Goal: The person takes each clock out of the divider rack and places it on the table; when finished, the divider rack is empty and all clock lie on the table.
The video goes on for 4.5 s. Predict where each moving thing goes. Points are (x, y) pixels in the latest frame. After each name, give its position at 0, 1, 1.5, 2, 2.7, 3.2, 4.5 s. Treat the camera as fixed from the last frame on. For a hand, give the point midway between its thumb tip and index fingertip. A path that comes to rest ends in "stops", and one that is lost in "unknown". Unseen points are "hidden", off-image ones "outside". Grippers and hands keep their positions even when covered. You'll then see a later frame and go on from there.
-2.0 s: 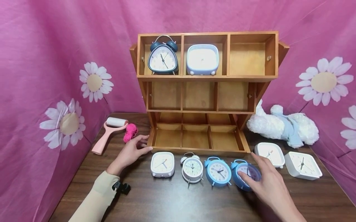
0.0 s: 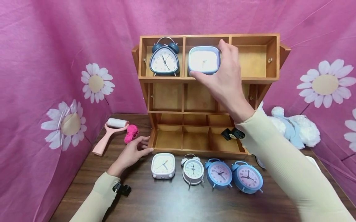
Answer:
lavender square alarm clock: (204, 61) (203, 59) (205, 56) (216, 60) (235, 88) (250, 123) (290, 188)
right hand: (209, 55) (208, 54) (209, 51) (219, 55) (241, 84) (255, 121) (295, 183)

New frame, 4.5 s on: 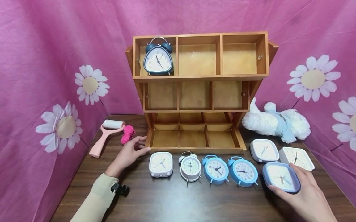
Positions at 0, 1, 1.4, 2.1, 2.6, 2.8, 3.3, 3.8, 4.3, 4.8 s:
lavender square alarm clock: (281, 178) (281, 183) (280, 183) (272, 183) stops
right hand: (287, 175) (287, 179) (287, 180) (289, 175) (268, 144) (250, 132) (204, 89) (169, 61) (158, 57) (152, 58)

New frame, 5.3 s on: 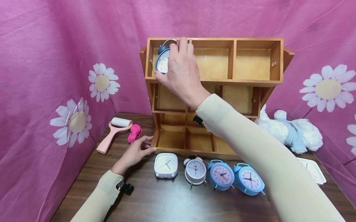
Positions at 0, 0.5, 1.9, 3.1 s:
dark teal triangular twin-bell alarm clock: (165, 60) (165, 55) (191, 67) (257, 130)
right hand: (167, 60) (167, 54) (191, 64) (258, 129)

